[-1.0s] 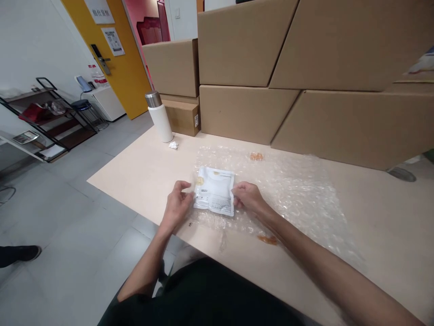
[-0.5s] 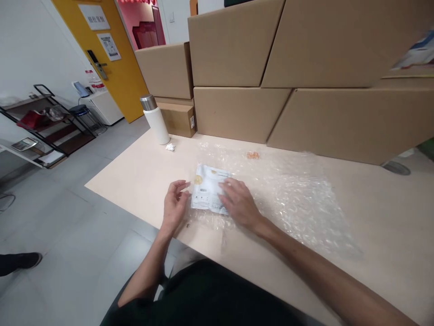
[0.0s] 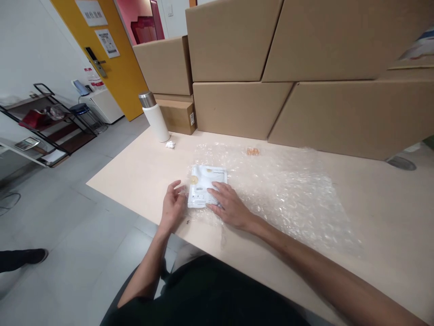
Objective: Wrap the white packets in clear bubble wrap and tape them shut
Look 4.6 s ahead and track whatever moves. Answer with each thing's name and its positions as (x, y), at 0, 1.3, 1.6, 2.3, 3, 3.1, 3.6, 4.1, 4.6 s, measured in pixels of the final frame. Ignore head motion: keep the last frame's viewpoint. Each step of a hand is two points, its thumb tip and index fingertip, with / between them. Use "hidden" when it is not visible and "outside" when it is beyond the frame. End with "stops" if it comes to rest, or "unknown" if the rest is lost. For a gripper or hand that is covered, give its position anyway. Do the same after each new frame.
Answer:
white packets: (207, 187) (241, 177) (250, 187) (247, 192) (287, 194) (301, 195) (299, 192) (288, 193) (286, 200)
clear bubble wrap sheet: (269, 191) (273, 188) (273, 190) (269, 190) (288, 192) (288, 194) (288, 188) (277, 194) (277, 193)
left hand: (186, 192)/(180, 182) (240, 202)/(257, 190) (273, 220)/(277, 203) (281, 233)/(279, 210) (289, 195)/(288, 182) (315, 208)/(317, 194) (339, 236)/(332, 212) (305, 243)/(310, 222) (269, 240)/(284, 211)
right hand: (208, 205)/(207, 191) (251, 190)/(232, 185) unknown

